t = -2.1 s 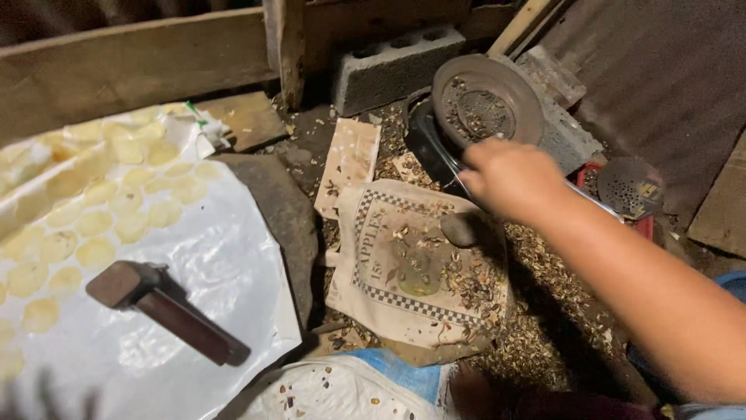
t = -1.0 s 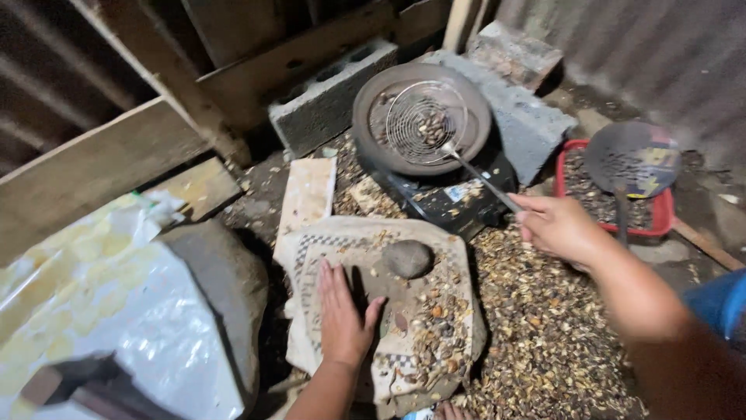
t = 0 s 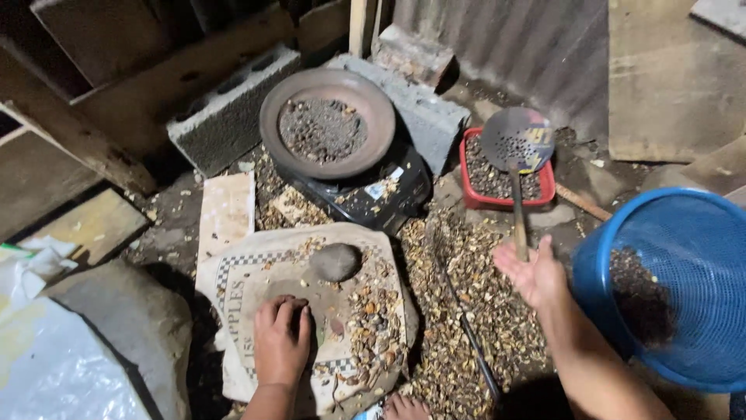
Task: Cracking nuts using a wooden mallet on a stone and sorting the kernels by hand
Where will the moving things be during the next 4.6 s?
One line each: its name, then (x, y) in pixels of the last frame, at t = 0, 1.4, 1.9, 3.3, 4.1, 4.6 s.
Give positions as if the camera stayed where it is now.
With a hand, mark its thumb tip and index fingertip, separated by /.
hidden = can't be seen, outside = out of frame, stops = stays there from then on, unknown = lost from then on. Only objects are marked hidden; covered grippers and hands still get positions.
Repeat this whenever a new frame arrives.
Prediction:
wire mesh strainer with long handle: (455, 292) (455, 292) (455, 292) (439, 256) (495, 185) (495, 185)
perforated metal skimmer with wooden handle: (516, 152) (351, 135) (343, 94) (352, 112) stops
round gray stone: (335, 261) (335, 261) (335, 261) (335, 261) (335, 261) (320, 289)
right hand: (546, 239)/(509, 246) (402, 167)/(396, 165) (407, 171)/(402, 155) (473, 333)/(474, 329) (341, 281)/(325, 249) (322, 301)/(314, 275)

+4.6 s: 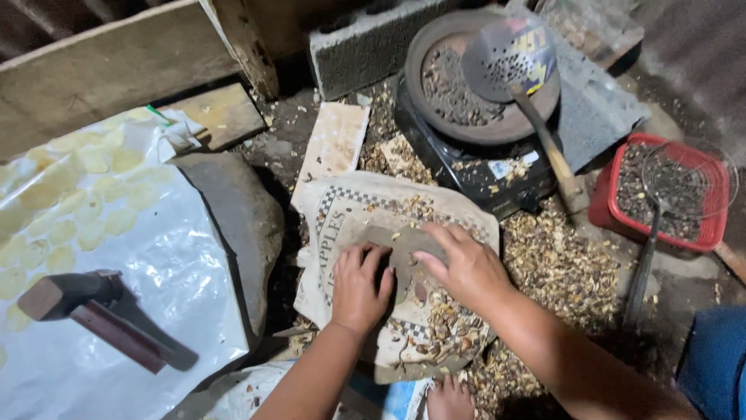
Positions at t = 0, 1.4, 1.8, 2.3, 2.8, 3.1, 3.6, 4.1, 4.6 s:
round gray stone: (422, 247) (414, 243) (412, 251) (406, 240) (384, 249) (395, 234) (378, 249) (381, 245) (381, 239)
left hand: (392, 273)/(391, 255) (375, 265)/(378, 250) (386, 261)/(382, 255) (369, 261)/(372, 249) (368, 265)/(368, 249) (369, 258)/(367, 251) (370, 265)/(364, 245) (366, 261)/(366, 245) (370, 258)/(364, 242)
right hand: (423, 261)/(421, 232) (399, 257)/(407, 229) (402, 266)/(402, 239) (393, 249)/(399, 225) (382, 262)/(378, 235) (385, 245)/(391, 226) (382, 266)/(378, 238) (388, 265)/(384, 239) (382, 248)/(380, 219)

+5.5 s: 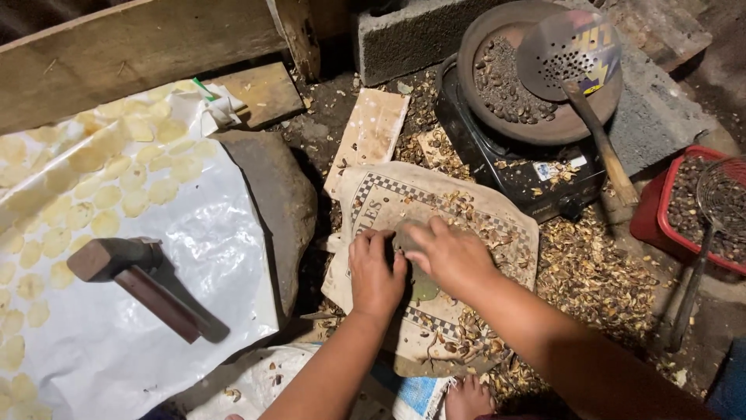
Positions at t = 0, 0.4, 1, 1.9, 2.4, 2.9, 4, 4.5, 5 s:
round gray stone: (410, 238) (419, 227) (417, 228) (492, 238) stops
left hand: (403, 256)/(394, 240) (401, 248)/(395, 244) (401, 257)/(394, 247) (393, 267)/(392, 240) (428, 319)/(430, 314) (410, 338)/(414, 327) (440, 360)/(445, 380) (422, 347)/(422, 342) (388, 286)/(389, 276)
right hand: (412, 250)/(411, 222) (418, 236)/(422, 215) (413, 237)/(414, 211) (426, 255)/(432, 254) (442, 317)/(435, 312) (479, 302)/(472, 310) (460, 271)/(454, 277) (442, 270)/(432, 270) (433, 273)/(434, 273)

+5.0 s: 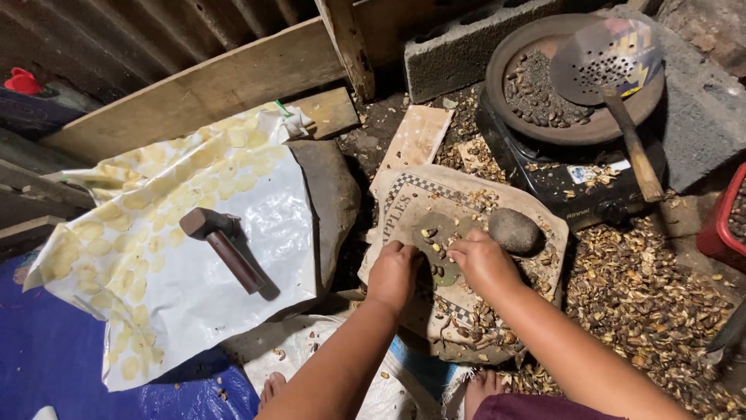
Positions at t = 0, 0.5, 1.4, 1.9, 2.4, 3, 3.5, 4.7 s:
mallet with brown wooden handle: (218, 240) (218, 240) (218, 240) (218, 240) (218, 240) (218, 240) (211, 233) (250, 102)
left hand: (411, 264)/(413, 256) (428, 274)/(421, 271) (411, 255)/(410, 256) (428, 239)/(425, 233) (428, 225)/(430, 226) (412, 203)/(422, 204) (167, 203)/(185, 203) (269, 174)/(270, 165)
right hand: (454, 256)/(455, 258) (462, 235)/(462, 232) (453, 242)/(454, 240) (453, 247)/(452, 246) (449, 281)/(447, 279) (461, 201)/(444, 193) (215, 254)/(228, 242) (244, 121)/(264, 128)

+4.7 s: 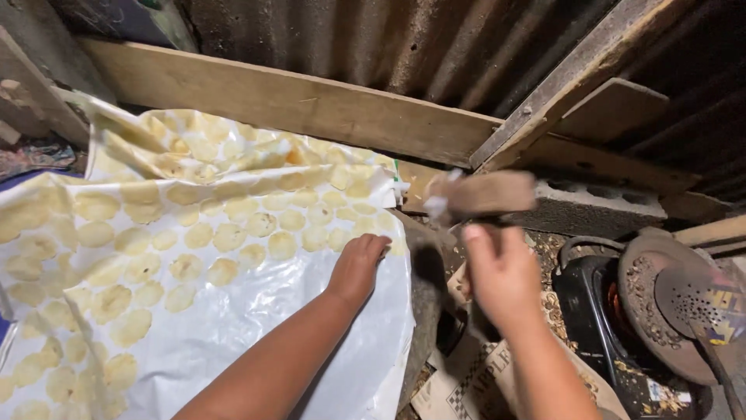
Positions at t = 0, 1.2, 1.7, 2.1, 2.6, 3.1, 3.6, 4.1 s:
mallet with brown wooden handle: (485, 212) (461, 218) (456, 210) (381, 245) (358, 256) (466, 186) (350, 259) (347, 254)
left hand: (386, 249)/(389, 239) (363, 259)/(356, 251) (360, 253)/(362, 240) (328, 275)/(332, 267) (325, 277)/(321, 264) (322, 277)/(325, 262) (302, 284)/(298, 273) (309, 282)/(314, 272)
right hand: (467, 228)/(469, 238) (419, 238)/(429, 246) (432, 235)/(436, 249) (371, 270)/(392, 272) (354, 277)/(376, 274) (443, 216)/(452, 237) (348, 284)/(371, 284) (339, 278)/(361, 284)

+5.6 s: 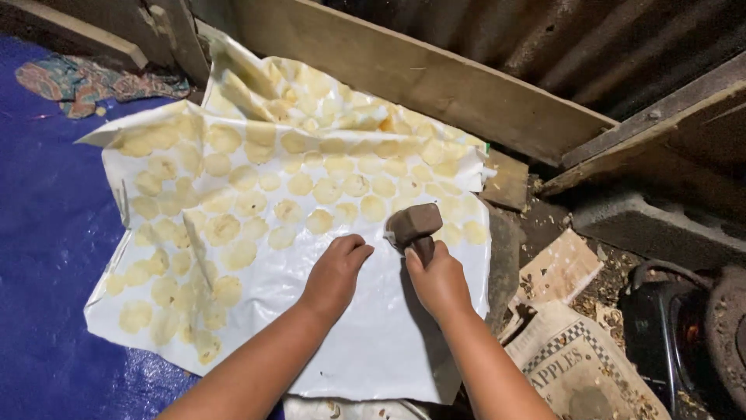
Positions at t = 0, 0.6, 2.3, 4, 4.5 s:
mallet with brown wooden handle: (417, 231) (398, 226) (457, 268) stops
left hand: (363, 263)/(371, 255) (352, 235)/(355, 213) unknown
right hand: (409, 257)/(433, 258) (390, 256)/(413, 259) outside outside outside

